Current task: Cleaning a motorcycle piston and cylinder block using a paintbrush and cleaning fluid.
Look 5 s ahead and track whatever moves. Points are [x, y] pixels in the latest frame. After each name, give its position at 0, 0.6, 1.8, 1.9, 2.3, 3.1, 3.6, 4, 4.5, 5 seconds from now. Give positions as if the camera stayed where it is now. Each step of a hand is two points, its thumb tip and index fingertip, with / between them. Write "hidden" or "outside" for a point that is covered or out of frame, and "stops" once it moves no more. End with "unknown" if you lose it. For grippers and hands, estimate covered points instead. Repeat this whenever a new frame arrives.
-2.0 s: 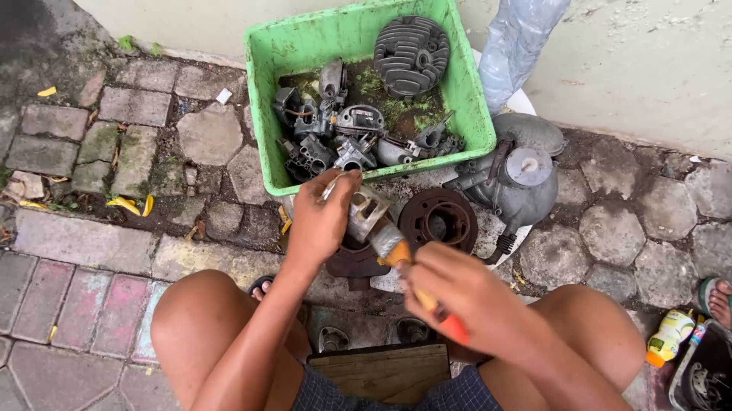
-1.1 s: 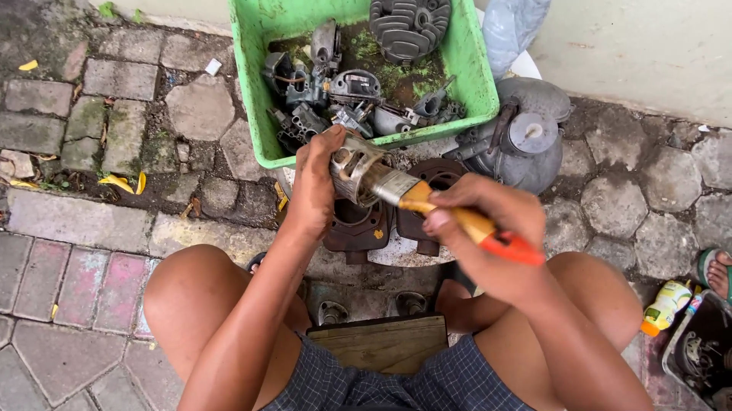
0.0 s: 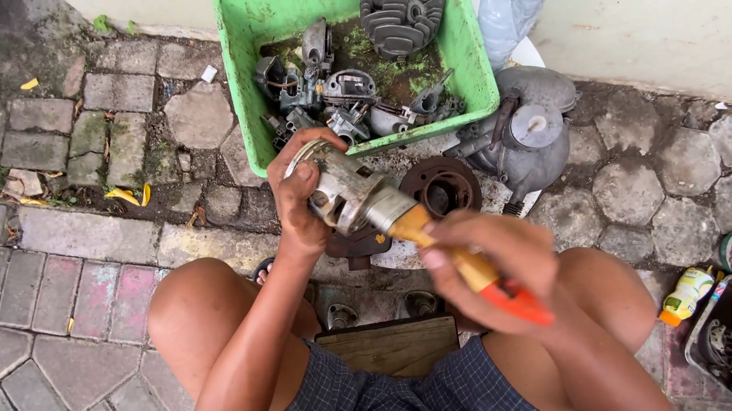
metal motorcycle piston: [336, 188] [320, 186] [326, 186] [324, 182] [330, 183] [330, 180] [336, 183] [326, 182] [329, 178] [337, 177]
wooden paintbrush with orange tip: [440, 243] [416, 272] [428, 260] [425, 256] [430, 272] [414, 276] [426, 280] [434, 231] [418, 248] [412, 277]
left hand: [302, 184]/[344, 149] [281, 168]/[324, 147] [280, 178]/[327, 149] [284, 170]/[330, 147] [288, 167]/[329, 147] [281, 186]/[328, 146] [292, 174]/[340, 154] [280, 180]/[331, 149] [305, 160]/[338, 148] [298, 179]/[334, 152]
right hand: [430, 259]/[431, 246] [404, 288]/[408, 272] [409, 273]/[421, 268] [419, 281]/[414, 255] [412, 279]/[422, 276] [399, 299]/[393, 278] [406, 285]/[411, 277] [418, 251]/[420, 230] [402, 273]/[405, 254] [396, 296]/[395, 275]

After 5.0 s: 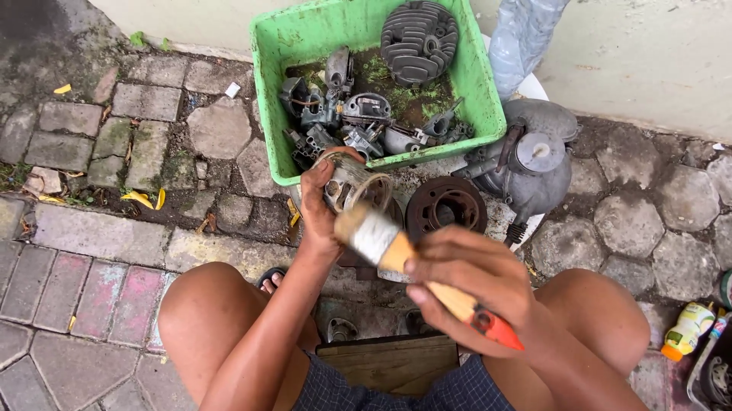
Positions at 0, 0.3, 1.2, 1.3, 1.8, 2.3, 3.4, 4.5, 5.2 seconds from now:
metal motorcycle piston: [353, 188] [346, 188] [351, 193] [357, 190] [347, 185] [357, 185] [364, 203] stops
wooden paintbrush with orange tip: [423, 279] [434, 256] [447, 238] [442, 274] [438, 246] [435, 259] [429, 304] [431, 291] [443, 278]
left hand: [319, 187]/[351, 166] [311, 196]/[355, 166] [309, 186]/[354, 165] [309, 195]/[332, 169] [322, 165]/[345, 160] [351, 176]/[352, 167] [368, 193]/[360, 182] [370, 187]/[360, 181] [378, 190]/[368, 177]
right hand: [407, 296]/[408, 277] [416, 280]/[421, 260] [427, 248]/[434, 237] [420, 283]/[430, 285] [425, 266]/[425, 242] [418, 277]/[419, 265] [408, 309]/[413, 306] [420, 299]/[431, 305] [427, 282]/[442, 290]

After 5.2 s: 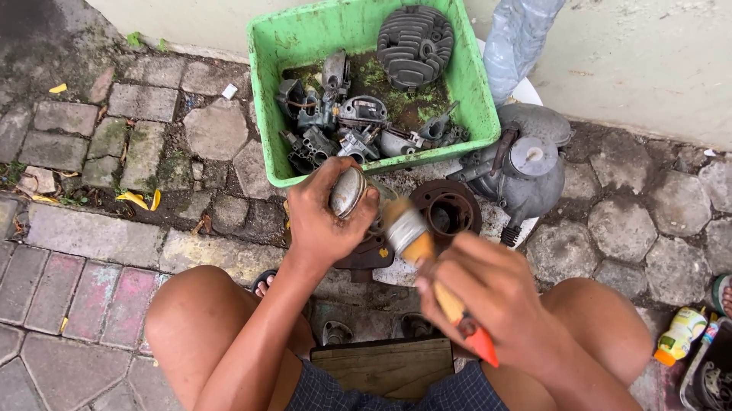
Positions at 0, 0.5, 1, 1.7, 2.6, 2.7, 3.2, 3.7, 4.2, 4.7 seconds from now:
metal motorcycle piston: [359, 198] [362, 199] [364, 200] [370, 202] [368, 196] [366, 196] [375, 211] [366, 220] [379, 214] [383, 218]
wooden paintbrush with orange tip: [438, 277] [448, 264] [449, 276] [460, 274] [455, 258] [443, 262] [475, 225] [465, 228] [479, 218] [485, 226]
left hand: [374, 189]/[364, 176] [376, 189]/[368, 176] [378, 192]/[369, 180] [381, 195]/[377, 178] [379, 193]/[372, 174] [377, 197]/[371, 178] [365, 203]/[381, 181] [357, 204]/[380, 187] [353, 193]/[388, 185] [372, 199]/[393, 190]
right hand: [421, 281]/[436, 289] [429, 266]/[443, 271] [431, 286]/[436, 275] [438, 274]/[452, 279] [434, 260]/[444, 253] [422, 268]/[432, 268] [461, 229]/[467, 227] [456, 237]/[461, 237] [471, 221]/[475, 222] [481, 233]/[474, 230]

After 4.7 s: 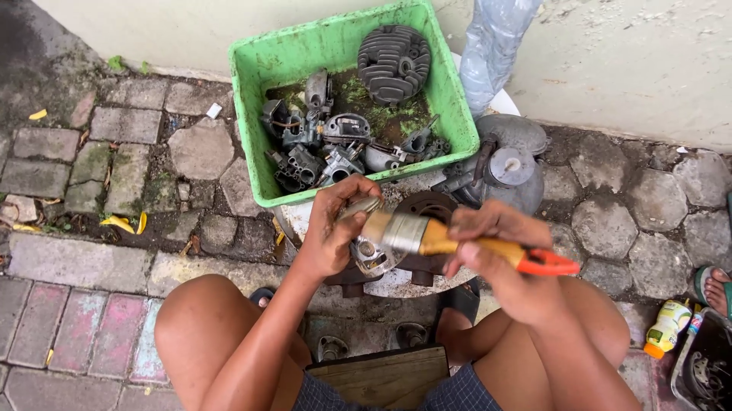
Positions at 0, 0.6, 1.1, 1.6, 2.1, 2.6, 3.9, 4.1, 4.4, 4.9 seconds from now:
metal motorcycle piston: [369, 237] [369, 246] [367, 260] [357, 267] [347, 268] [343, 260] [340, 235] [339, 238] [337, 240] [353, 215]
wooden paintbrush with orange tip: [467, 243] [465, 239] [467, 250] [459, 261] [444, 250] [440, 238] [454, 220] [458, 222] [452, 230] [429, 262]
left hand: [357, 220]/[378, 209] [358, 237]/[377, 210] [359, 251]/[378, 224] [347, 264]/[367, 236] [336, 264]/[357, 236] [327, 249]/[345, 224] [318, 220]/[354, 196] [326, 226]/[353, 202] [332, 229]/[354, 203] [346, 201]/[356, 188]
right hand: [464, 251]/[457, 247] [459, 237]/[455, 238] [461, 249]/[456, 249] [448, 269]/[448, 260] [437, 250]/[433, 245] [432, 237]/[432, 236] [440, 223]/[442, 223] [442, 221]/[443, 222] [441, 231]/[442, 230] [417, 274]/[416, 270]

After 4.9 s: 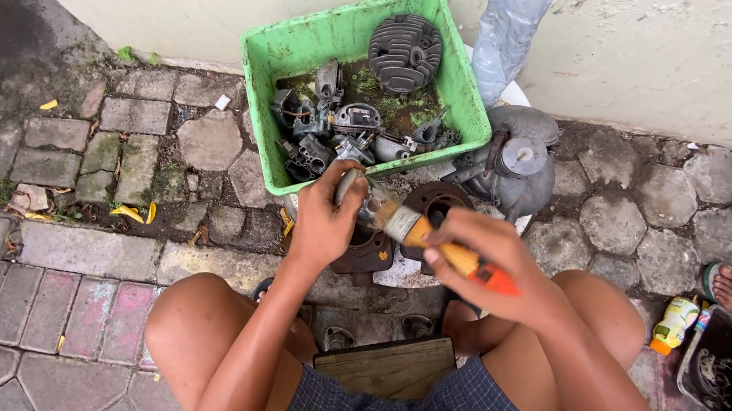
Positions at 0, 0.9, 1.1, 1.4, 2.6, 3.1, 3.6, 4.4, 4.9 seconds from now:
metal motorcycle piston: [366, 201] [379, 208] [373, 206] [368, 205] [363, 194] [367, 178] [373, 173] [376, 184] [375, 189]
wooden paintbrush with orange tip: [444, 245] [454, 267] [445, 269] [442, 261] [444, 247] [418, 262] [436, 233] [452, 228] [435, 271]
left hand: [360, 186]/[369, 174] [383, 196]/[380, 188] [375, 195]/[373, 188] [371, 196]/[368, 190] [357, 189]/[351, 173] [353, 170]/[345, 170] [355, 165]/[364, 146] [350, 162]/[373, 177] [351, 171]/[365, 173]
right hand: [431, 258]/[431, 254] [442, 281]/[441, 283] [436, 277]/[432, 282] [430, 275]/[427, 276] [428, 252]/[436, 246] [402, 271]/[407, 267] [428, 249]/[420, 241] [443, 241]/[436, 232] [421, 283]/[420, 273]

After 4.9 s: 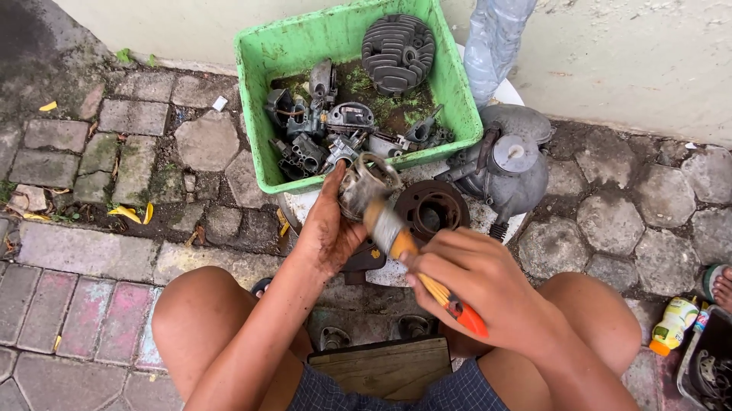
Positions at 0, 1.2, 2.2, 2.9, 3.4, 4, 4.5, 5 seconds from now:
metal motorcycle piston: [366, 186] [370, 200] [365, 184] [367, 180] [353, 174] [349, 173] [342, 168] [353, 171]
wooden paintbrush with orange tip: [422, 266] [431, 272] [407, 261] [447, 230] [443, 214] [442, 221] [437, 232] [436, 231]
left hand: [342, 168]/[357, 170] [358, 189]/[374, 176] [346, 164]/[362, 156] [347, 158]/[360, 144] [333, 152]/[369, 158] [333, 148]/[357, 174] [319, 144]/[350, 159] [328, 148]/[366, 151]
right hand: [408, 278]/[407, 268] [414, 288]/[417, 275] [384, 266]/[374, 246] [427, 231]/[431, 211] [422, 209]/[415, 204] [413, 212]/[408, 208] [405, 221]/[402, 219] [411, 223]/[406, 211]

